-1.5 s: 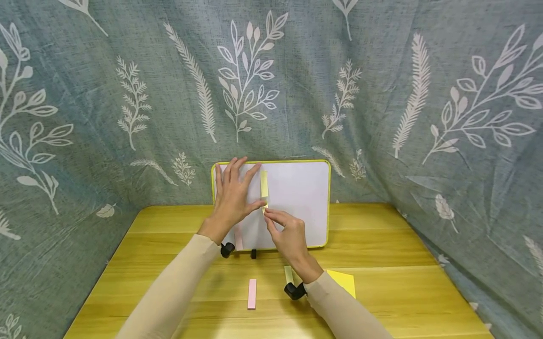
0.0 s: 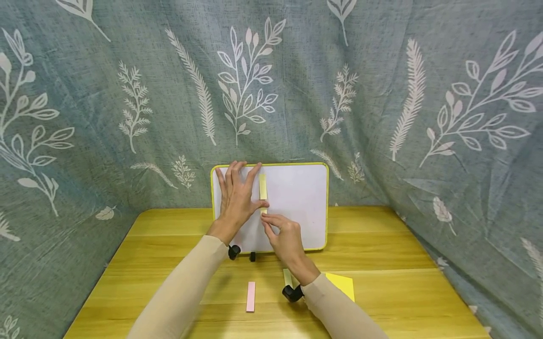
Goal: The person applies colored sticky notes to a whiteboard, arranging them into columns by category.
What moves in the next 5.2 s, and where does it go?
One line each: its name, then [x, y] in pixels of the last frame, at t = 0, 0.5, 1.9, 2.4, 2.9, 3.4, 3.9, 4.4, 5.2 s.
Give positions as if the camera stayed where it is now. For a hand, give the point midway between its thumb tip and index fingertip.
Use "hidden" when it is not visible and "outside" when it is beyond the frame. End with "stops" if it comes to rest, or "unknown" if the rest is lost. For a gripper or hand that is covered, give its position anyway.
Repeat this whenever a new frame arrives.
left hand: [271, 184] [271, 191] [272, 219] [280, 243] [283, 264] [283, 281] [284, 286] stops
right hand: [269, 217] [271, 224] [290, 243] [295, 256] [294, 269] [292, 280] stops

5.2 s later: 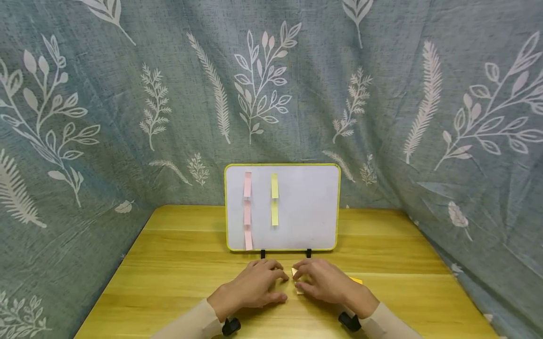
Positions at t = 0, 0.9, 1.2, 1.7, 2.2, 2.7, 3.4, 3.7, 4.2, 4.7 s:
yellow sticky note strip: hidden [296, 274] [296, 273] [297, 270] [300, 266] [304, 260] [305, 252] [293, 242] [284, 234] [277, 235]
left hand: [294, 284] [304, 274] [306, 276] [305, 276] [305, 275] [305, 274] [306, 274] [306, 276] [293, 261] [277, 244]
right hand: [300, 278] [302, 270] [305, 269] [305, 263] [308, 257] [311, 249] [316, 241] [305, 239] [293, 238] [286, 240]

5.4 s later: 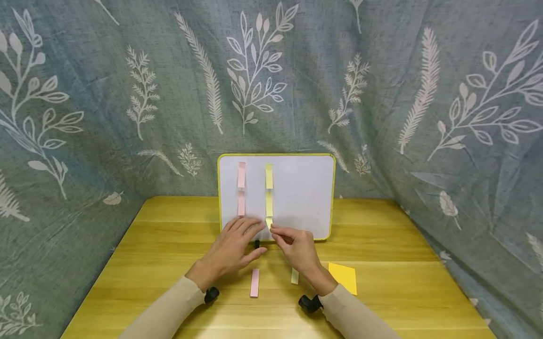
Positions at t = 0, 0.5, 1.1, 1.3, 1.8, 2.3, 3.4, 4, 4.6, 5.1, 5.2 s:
left hand: [272, 235] [273, 234] [274, 235] [274, 236] [277, 237] [279, 238] [281, 252] [291, 265] [314, 277] [329, 278] [330, 277]
right hand: [277, 230] [276, 230] [276, 234] [277, 236] [277, 237] [277, 240] [302, 247] [324, 253] [337, 271] [338, 278] [339, 277]

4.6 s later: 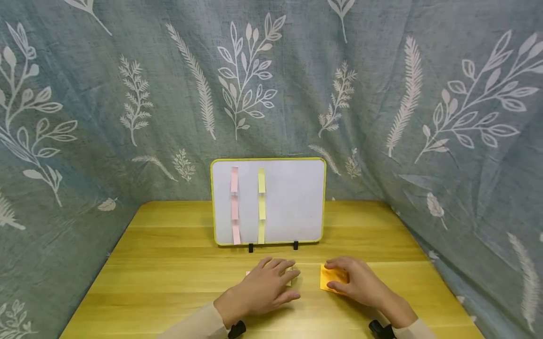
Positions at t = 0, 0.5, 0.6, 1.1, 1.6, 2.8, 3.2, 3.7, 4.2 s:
orange square sticky note: hidden hidden hidden hidden [328, 276] [308, 269] [307, 269] [310, 266] [310, 265]
orange square sticky note pad: [333, 279] [333, 279] [333, 279] [332, 278] [330, 280] [311, 275] stops
left hand: [305, 278] [321, 279] [322, 278] [324, 274] [326, 274] [309, 267] stops
right hand: [329, 271] [330, 279] [330, 278] [329, 279] [332, 276] [312, 269] [309, 269] [314, 263] [316, 260]

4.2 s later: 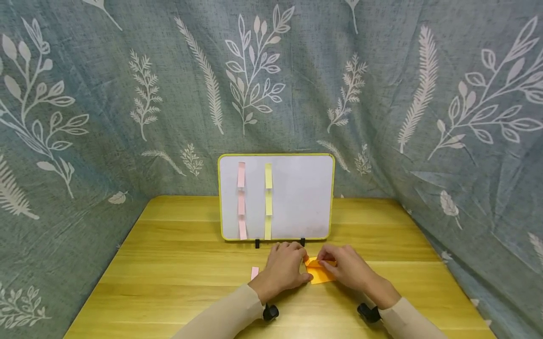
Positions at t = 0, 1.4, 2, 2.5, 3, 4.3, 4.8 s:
orange square sticky note: [317, 263] [320, 248] [334, 226] [328, 204] [310, 188] [295, 171] [295, 172]
left hand: [314, 265] [316, 270] [317, 271] [317, 273] [315, 267] [286, 162] [291, 159]
right hand: [324, 258] [330, 238] [344, 219] [340, 206] [321, 195] [301, 177] [301, 179]

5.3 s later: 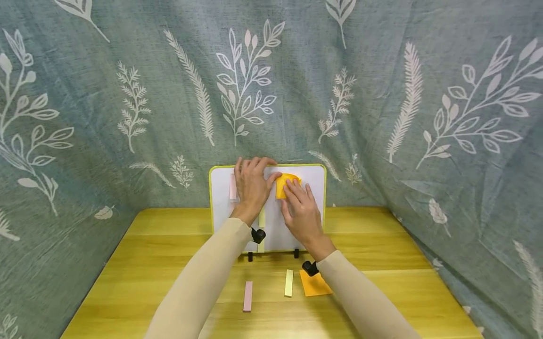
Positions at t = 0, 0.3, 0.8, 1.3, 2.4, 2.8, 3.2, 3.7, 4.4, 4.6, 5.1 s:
left hand: [285, 168] [284, 169] [284, 170] [283, 172] [286, 237] [295, 270] [305, 284] [309, 290] stops
right hand: [289, 192] [284, 191] [286, 191] [308, 192] [323, 245] [318, 271] [317, 283] stops

